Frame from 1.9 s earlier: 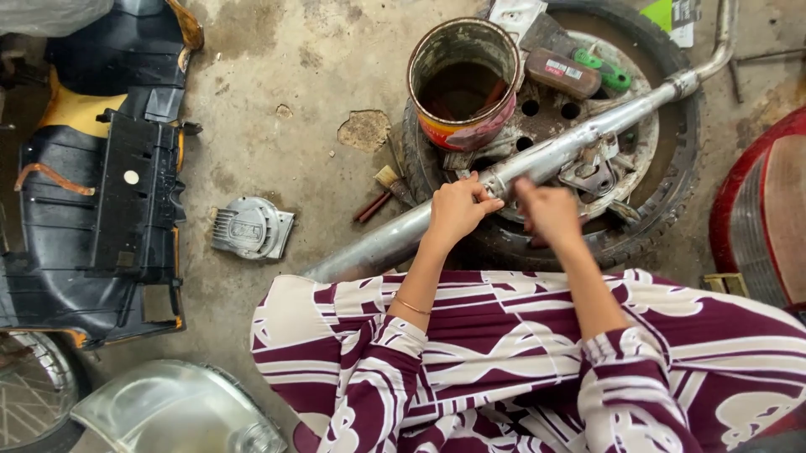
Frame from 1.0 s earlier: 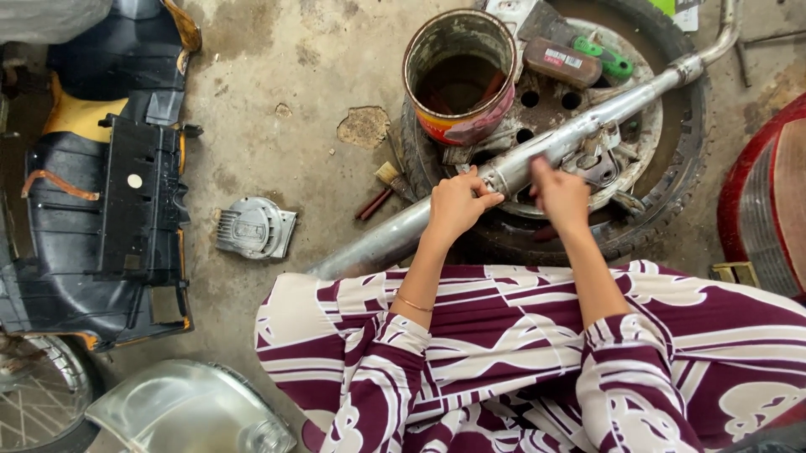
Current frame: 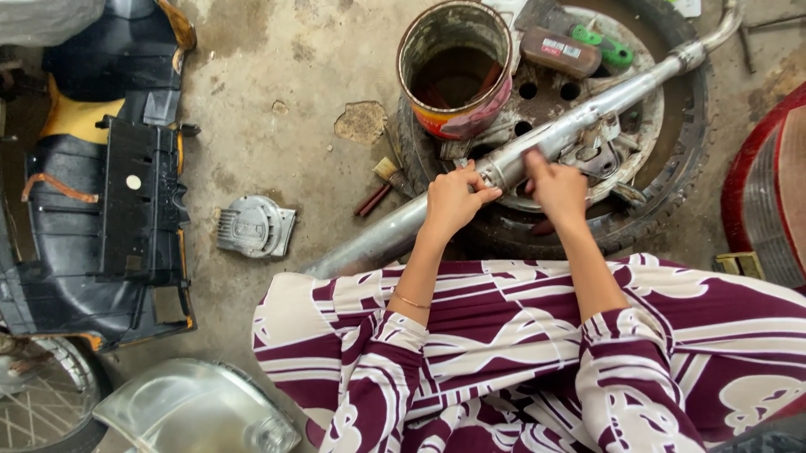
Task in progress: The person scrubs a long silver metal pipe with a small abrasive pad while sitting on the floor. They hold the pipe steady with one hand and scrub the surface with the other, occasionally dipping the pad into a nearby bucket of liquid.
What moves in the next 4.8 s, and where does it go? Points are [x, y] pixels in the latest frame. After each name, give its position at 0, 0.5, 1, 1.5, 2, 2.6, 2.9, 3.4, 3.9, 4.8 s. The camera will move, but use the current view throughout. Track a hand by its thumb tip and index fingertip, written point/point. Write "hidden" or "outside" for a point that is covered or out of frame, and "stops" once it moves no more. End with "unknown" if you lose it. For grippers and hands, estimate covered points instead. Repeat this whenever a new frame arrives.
small maroon abrasive pad: [531, 156] [513, 173] [508, 175] [537, 149] [509, 170] [509, 168] [512, 163] [520, 142] [527, 138] [502, 156]
right hand: [524, 155]/[524, 189] [507, 172]/[512, 201] [501, 177]/[506, 206] [529, 144]/[534, 179] [504, 168]/[509, 195] [500, 170]/[511, 197] [502, 164]/[514, 188] [513, 142]/[530, 173] [523, 138]/[538, 161] [491, 158]/[522, 177]

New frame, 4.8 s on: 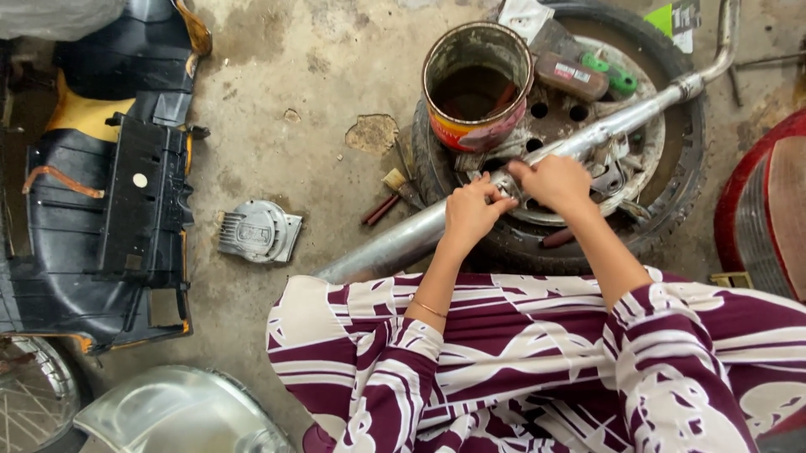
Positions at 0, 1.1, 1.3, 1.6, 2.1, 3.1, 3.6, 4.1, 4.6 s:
small maroon abrasive pad: [516, 169] [499, 175] [506, 166] [502, 172] [503, 170] [517, 182] [532, 180] [543, 166] [522, 178]
left hand: [515, 201]/[504, 204] [515, 202]/[501, 207] [514, 203]/[501, 207] [515, 202]/[502, 208] [515, 202]/[501, 208] [514, 202]/[501, 206] [510, 197]/[499, 201] [505, 181]/[487, 190] [488, 158]/[476, 168]
right hand: [506, 170]/[534, 189] [497, 176]/[516, 195] [504, 163]/[519, 183] [499, 173]/[518, 188] [501, 170]/[519, 188] [510, 180]/[526, 203] [523, 181]/[532, 204] [540, 164]/[538, 197] [512, 179]/[523, 203]

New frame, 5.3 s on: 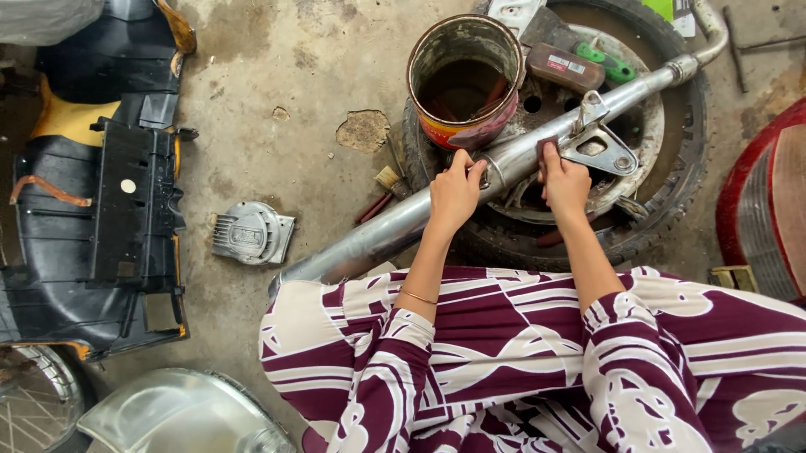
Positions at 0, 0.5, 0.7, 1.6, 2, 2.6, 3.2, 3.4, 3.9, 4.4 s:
long silver exhaust pipe: [523, 154] [525, 160] [528, 164] [527, 168] [528, 168] [526, 168] [528, 169] [528, 165] [525, 165] [521, 155]
small maroon abrasive pad: [547, 148] [509, 179] [554, 157] [541, 154] [530, 156] [506, 180] [557, 161] [519, 180] [538, 166] [511, 182]
left hand: [486, 162]/[473, 172] [497, 179]/[481, 187] [502, 186]/[485, 193] [501, 204]/[489, 207] [502, 203]/[490, 208] [504, 205]/[491, 208] [500, 204]/[489, 206] [499, 201]/[488, 204] [496, 194]/[487, 197] [484, 171]/[474, 177]
right hand: [544, 145]/[537, 181] [500, 182]/[508, 205] [540, 157]/[539, 188] [531, 156]/[544, 186] [524, 155]/[548, 178] [495, 180]/[528, 198] [550, 159]/[546, 188] [513, 179]/[522, 206] [535, 162]/[534, 199] [501, 182]/[513, 205]

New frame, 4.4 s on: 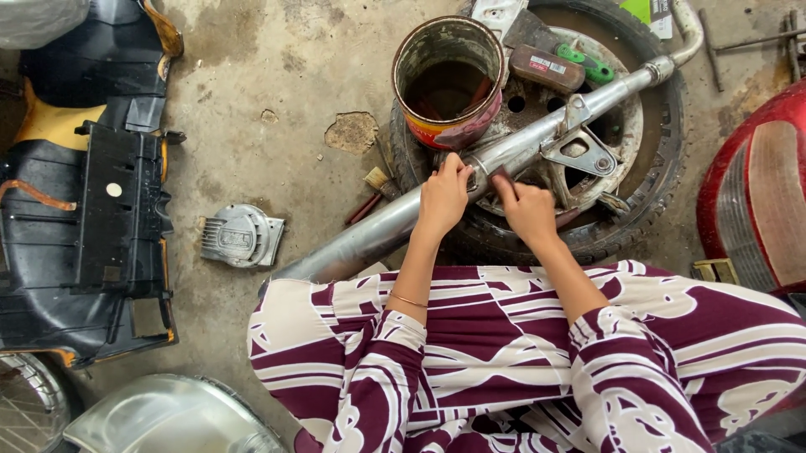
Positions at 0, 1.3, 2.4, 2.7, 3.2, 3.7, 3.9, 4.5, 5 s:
small maroon abrasive pad: [499, 180] [531, 151] [529, 148] [515, 147] [492, 171] [493, 181] [514, 162] [516, 155] [494, 180]
left hand: [471, 169]/[461, 175] [479, 180]/[468, 186] [490, 202]/[476, 206] [489, 202]/[476, 206] [491, 203]/[476, 206] [490, 202]/[475, 205] [488, 195]/[474, 198] [474, 177]/[463, 181] [469, 169]/[458, 174]
right hand: [489, 180]/[502, 203] [524, 150]/[523, 184] [518, 149]/[535, 174] [515, 146]/[529, 171] [481, 176]/[518, 196] [483, 186]/[505, 204] [507, 161]/[516, 187] [511, 157]/[513, 187] [486, 182]/[502, 207]

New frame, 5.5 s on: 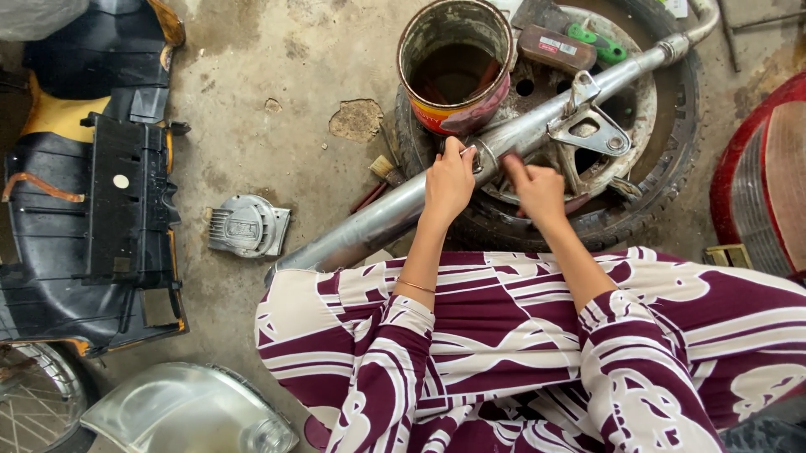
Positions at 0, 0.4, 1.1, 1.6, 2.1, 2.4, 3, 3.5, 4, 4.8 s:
small maroon abrasive pad: [509, 161] [503, 165] [528, 139] [497, 162] [533, 135] [527, 147] [505, 162] [505, 151] [510, 135] [573, 128]
left hand: [474, 149]/[463, 156] [473, 150]/[462, 156] [472, 151]/[464, 160] [477, 156]/[467, 162] [483, 167]/[471, 172] [488, 179]/[478, 185] [492, 189]/[484, 188] stops
right hand: [501, 161]/[508, 192] [501, 164]/[505, 190] [528, 137]/[528, 172] [490, 164]/[502, 187] [527, 135]/[529, 170] [520, 149]/[532, 178] [494, 164]/[512, 188] [490, 147]/[528, 164] [506, 131]/[529, 153] [565, 127]/[571, 152]

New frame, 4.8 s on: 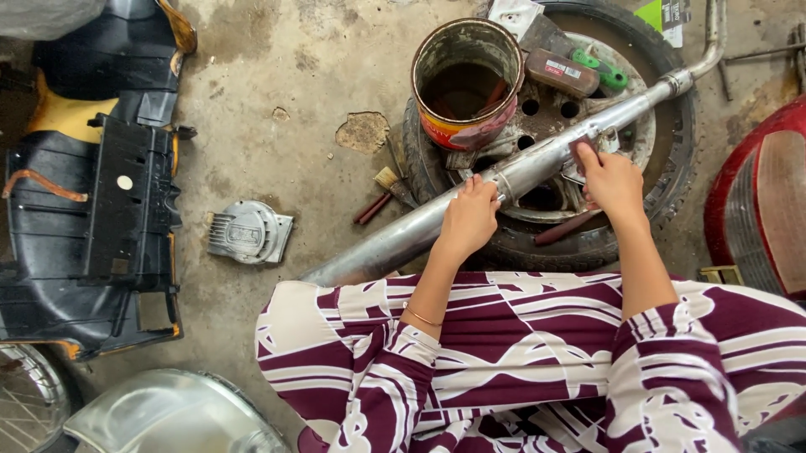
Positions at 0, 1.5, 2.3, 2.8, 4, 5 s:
small maroon abrasive pad: [581, 148] [546, 142] [502, 177] [528, 154] [517, 172] [504, 181]
left hand: [498, 203]/[491, 205] [499, 205]/[490, 208] [501, 205]/[491, 207] [500, 206]/[490, 208] [502, 205]/[489, 208] [484, 176]/[477, 181]
right hand: [573, 148]/[578, 172] [553, 161]/[548, 140] [528, 206]/[504, 182] [542, 177]/[527, 155] [533, 195]/[516, 172] [518, 209]/[502, 187]

